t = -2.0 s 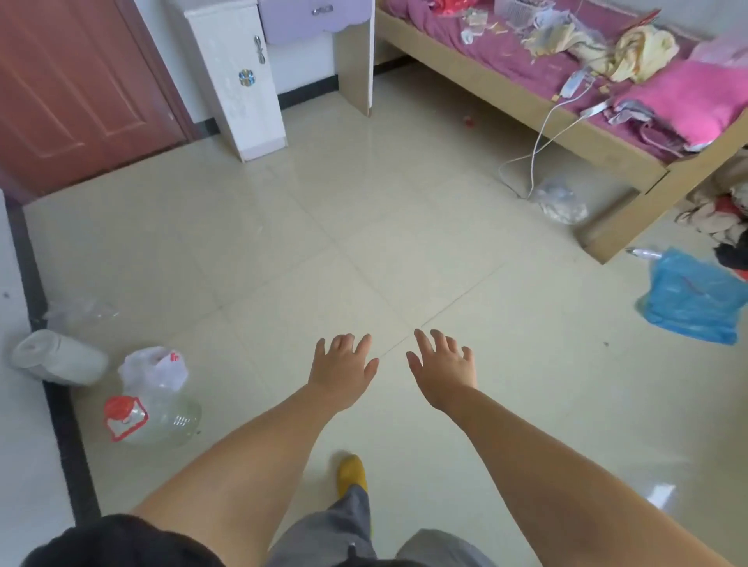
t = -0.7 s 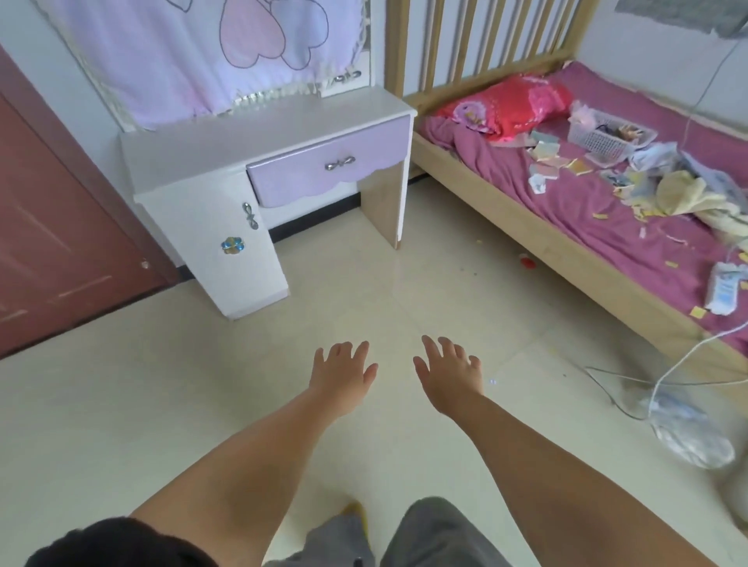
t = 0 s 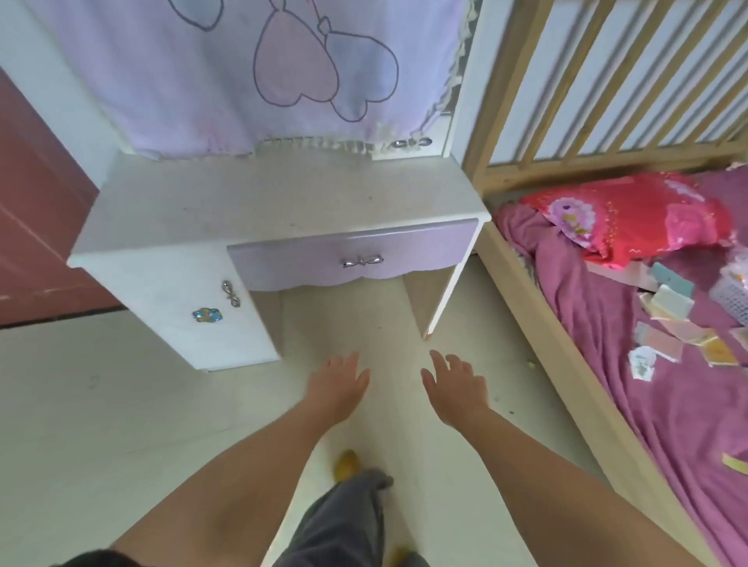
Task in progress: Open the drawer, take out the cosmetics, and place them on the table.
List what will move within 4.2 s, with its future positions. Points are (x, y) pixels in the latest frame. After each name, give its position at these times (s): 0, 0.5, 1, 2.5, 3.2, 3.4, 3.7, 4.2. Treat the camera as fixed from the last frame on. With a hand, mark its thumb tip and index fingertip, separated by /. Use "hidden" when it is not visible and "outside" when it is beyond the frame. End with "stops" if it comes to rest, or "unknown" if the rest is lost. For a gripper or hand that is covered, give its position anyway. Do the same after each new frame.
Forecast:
lilac-fronted drawer: (356, 255) (356, 255) (361, 258) (369, 278) stops
pale makeup stick with black ends: hidden hidden hidden (438, 260) (434, 243) (432, 238) (430, 230) (404, 192)
slim light pink tube: hidden hidden hidden (449, 260) (449, 260) (449, 261) (457, 221) (421, 195)
left hand: (364, 371)/(355, 359) (346, 269)/(342, 274) (347, 266)/(348, 269) (418, 303)/(417, 317) (430, 272)/(431, 264) (436, 271)/(437, 267) (430, 225)/(429, 217) (405, 181)/(402, 185)
right hand: (428, 368)/(434, 346) (385, 269)/(389, 277) (380, 261)/(375, 266) (440, 284)/(435, 291) (449, 269)/(438, 262) (449, 263)/(442, 261) (450, 213)/(448, 213) (413, 176)/(414, 180)

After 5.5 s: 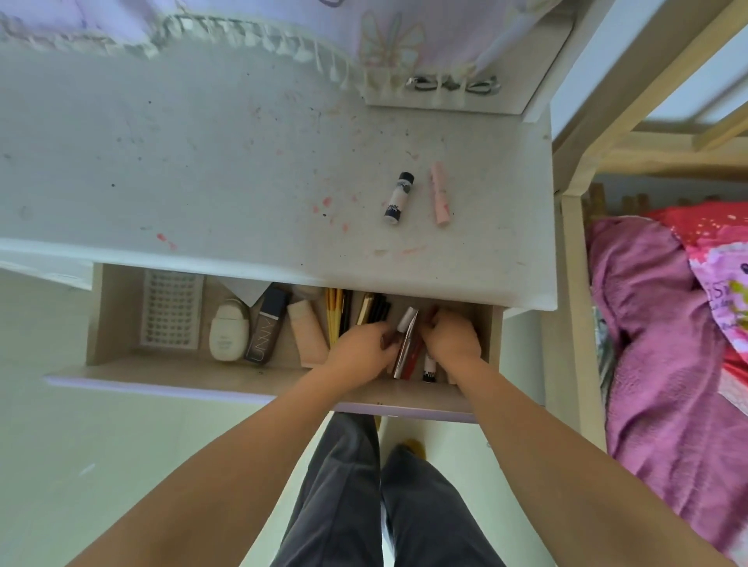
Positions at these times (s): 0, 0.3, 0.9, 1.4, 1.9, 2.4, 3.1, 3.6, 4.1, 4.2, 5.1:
maroon lip gloss with white cap: (399, 334) (383, 333) (373, 242) (357, 183) (371, 188) stops
red lip pencil: (415, 354) (414, 353) (429, 240) (381, 174) (387, 184) stops
slim peach concealer tube: (394, 354) (394, 354) (394, 354) (394, 354) (394, 354) (371, 300) (326, 195) (348, 205) (347, 187) stops
silver makeup pen: (406, 345) (406, 345) (406, 345) (406, 345) (406, 345) (404, 345) (372, 185) (359, 179) (358, 170) stops
pale makeup stick with black ends: (430, 367) (430, 367) (430, 367) (430, 367) (430, 367) (430, 367) (430, 367) (430, 367) (430, 367) (430, 360) (443, 256)
beige concealer with black cap: (451, 362) (451, 362) (451, 362) (451, 362) (451, 362) (451, 362) (451, 362) (451, 362) (451, 362) (451, 362) (512, 263)
left hand: (395, 340)/(388, 339) (384, 340)/(380, 331) (378, 242)/(372, 245) (362, 166)/(345, 185) (368, 226)/(357, 246) (397, 320)/(403, 294) (329, 151)/(328, 143) (343, 143)/(340, 140) (416, 347)/(423, 338) (421, 350)/(427, 332) (458, 228)/(461, 223)
right hand: (423, 319)/(428, 332) (423, 310)/(430, 319) (439, 207)/(441, 190) (384, 134)/(389, 126) (417, 190)/(410, 186) (414, 311)/(413, 297) (371, 128)/(378, 126) (356, 125)/(364, 128) (446, 354)/(443, 350) (456, 369)/(447, 350) (516, 236)/(511, 231)

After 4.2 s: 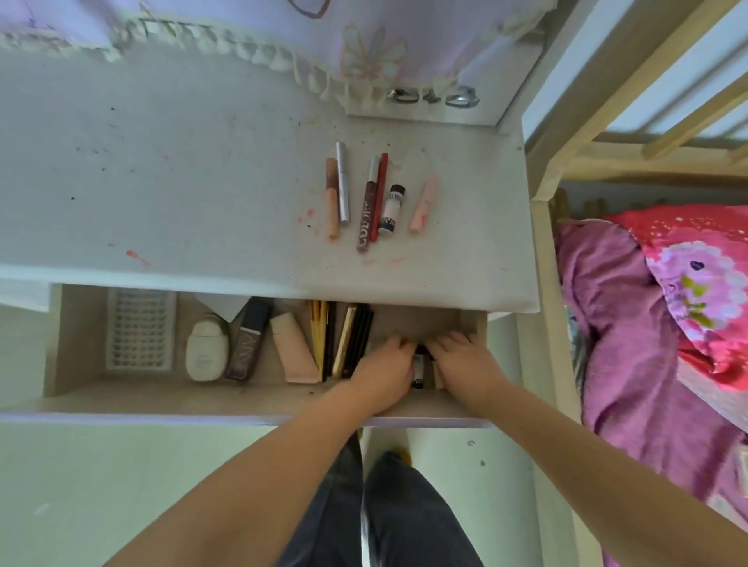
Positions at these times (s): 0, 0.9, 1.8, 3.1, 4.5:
pale makeup stick with black ends: (418, 367) (433, 270) (445, 203) stops
beige concealer with black cap: (438, 375) (497, 273) (464, 199) stops
navy rectangular lipstick: (456, 353) (456, 353) (456, 353) (481, 211) (487, 200)
dusty pink lip gloss: (370, 364) (370, 364) hidden (315, 197) (368, 201)
left hand: (410, 359)/(414, 340) (448, 239)/(450, 234) (401, 372)/(402, 367) (318, 162)/(314, 166) (365, 298)/(368, 279)
right hand: (444, 375)/(434, 357) (502, 246)/(497, 241) (452, 367)/(445, 365) (502, 186)/(483, 181) (376, 313)/(373, 305)

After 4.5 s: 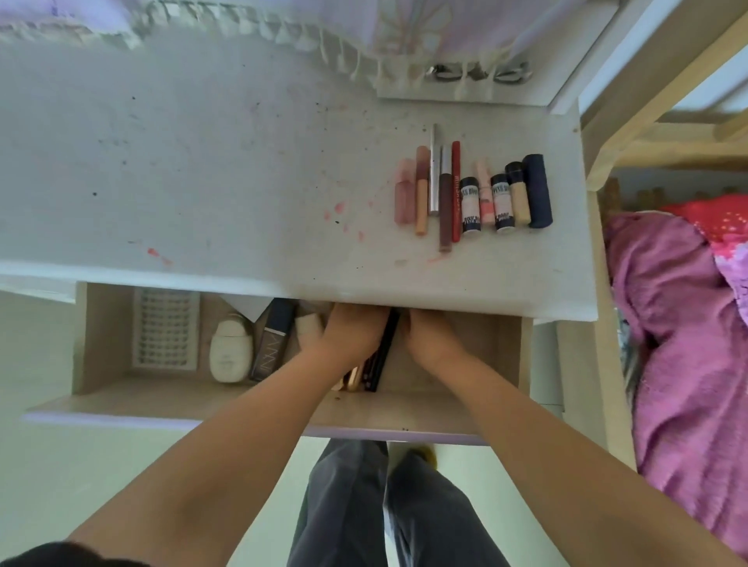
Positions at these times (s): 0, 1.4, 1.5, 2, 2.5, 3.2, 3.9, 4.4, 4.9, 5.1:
thin black eyeliner pencil: (374, 351) (372, 198) (373, 193) (363, 185) stops
black eyeliner pen: (385, 350) (397, 184) (395, 181) (399, 170) stops
gold mascara tube: (354, 378) (354, 378) (354, 378) (354, 378) (370, 338) (311, 316) (353, 187) (355, 180) stops
dark makeup pencil: hidden (360, 346) (360, 346) (360, 346) (377, 350) (393, 337) (394, 197) (404, 178) stops
long black eyebrow pencil: hidden hidden hidden hidden hidden hidden hidden (348, 341) (360, 340) (374, 344)
left hand: (394, 298)/(398, 278) (374, 138)/(369, 136) (374, 135)/(367, 131) (339, 346)/(351, 327) (366, 346)/(368, 321) (319, 329)/(316, 322) (357, 166)/(345, 142) (324, 359)/(336, 337) (330, 341)/(321, 321) (336, 341)/(327, 325)
right hand: (406, 314)/(403, 305) (392, 121)/(404, 120) (397, 121)/(409, 114) (395, 346)/(395, 320) (384, 329)/(392, 303) (386, 313)/(385, 277) (369, 133)/(374, 118) (371, 346)/(368, 320) (359, 333)/(370, 331) (369, 331)/(383, 331)

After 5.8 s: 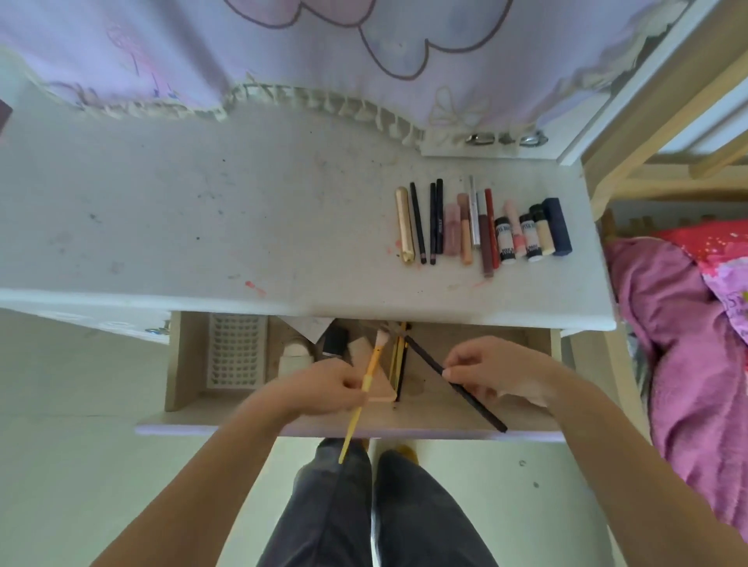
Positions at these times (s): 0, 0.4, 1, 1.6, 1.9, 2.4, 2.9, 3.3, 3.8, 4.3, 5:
yellow makeup brush with dark tip: (365, 392) (339, 228) (366, 221) (386, 211) stops
long black eyebrow pencil: (453, 382) (384, 217) (398, 213) stops
fluffy yellow makeup brush: hidden (386, 348) (386, 348) (392, 342) (394, 339) (398, 335) (335, 243) (336, 218) (348, 225) stops
small black brush with gold ferrule: (402, 367) (402, 367) (402, 367) (402, 367) (402, 367) (431, 342) (396, 252) (356, 223) (370, 226) stops
wide peach cream tube: (373, 372) (373, 372) (373, 372) (373, 372) (373, 372) (373, 372) (373, 372) (373, 372) (373, 372) (369, 360) (306, 260)
thin yellow makeup brush: hidden hidden hidden hidden hidden hidden (385, 361) (385, 361) (385, 361) (396, 350) (371, 280)
left hand: (369, 393)/(357, 409) (340, 226)/(330, 241) (374, 224)/(356, 237) (392, 341)/(388, 328) (388, 352)/(389, 335) (382, 350)/(381, 339) (345, 261)/(343, 262) (340, 215)/(328, 231) (357, 320)/(348, 335) (379, 355)/(356, 367) (317, 252)/(304, 250)
right hand: (439, 371)/(442, 381) (381, 212)/(385, 213) (393, 208)/(405, 199) (409, 349)/(408, 353) (416, 360)/(417, 360) (437, 350)/(444, 342) (392, 255)/(396, 240) (353, 213)/(365, 185) (382, 330)/(385, 331) (389, 349)/(401, 350) (367, 245)/(372, 231)

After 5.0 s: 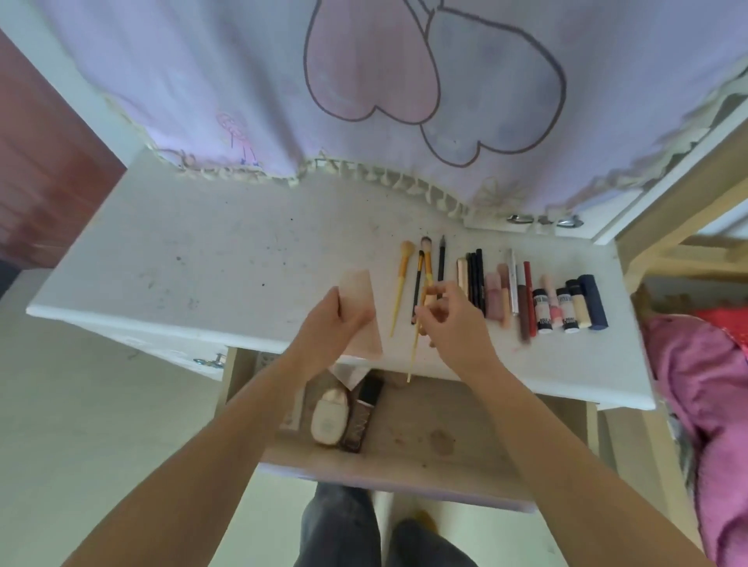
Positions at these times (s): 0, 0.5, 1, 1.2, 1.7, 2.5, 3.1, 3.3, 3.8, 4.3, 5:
wide peach cream tube: (360, 313) (371, 230) (409, 214) (397, 218) stops
thin yellow makeup brush: (416, 337) (389, 300) (391, 276) (391, 276) (391, 276) (391, 276) (391, 276) (391, 276) (391, 276) (391, 276) hidden
white oval bottle: (330, 417) (330, 417) (330, 417) (330, 417) (339, 408) (343, 211) (375, 187) stops
dark foundation bottle with black cap: (361, 414) (361, 414) (361, 414) (361, 414) (366, 406) (401, 204) (419, 185) (413, 181) stops
square blush compact: (349, 374) (349, 374) (349, 374) (349, 374) (349, 374) (349, 374) (349, 374) (349, 374) (349, 374) (359, 375) (286, 284)
left hand: (370, 308)/(358, 304) (380, 220)/(366, 228) (398, 216)/(393, 203) (355, 261)/(360, 266) (349, 408)/(330, 388) (342, 209)/(336, 197) (373, 186)/(367, 180) (355, 209)/(341, 179) (339, 400)/(337, 374) (368, 385)/(344, 343) (309, 306)/(289, 246)
right hand: (416, 305)/(420, 293) (386, 263)/(399, 252) (406, 254)/(403, 256) (381, 343)/(378, 344) (355, 394)/(385, 392) (378, 203)/(395, 180) (394, 177)/(413, 161) (396, 190)/(414, 169) (400, 405)/(411, 383) (394, 368)/(417, 356) (361, 285)/(372, 240)

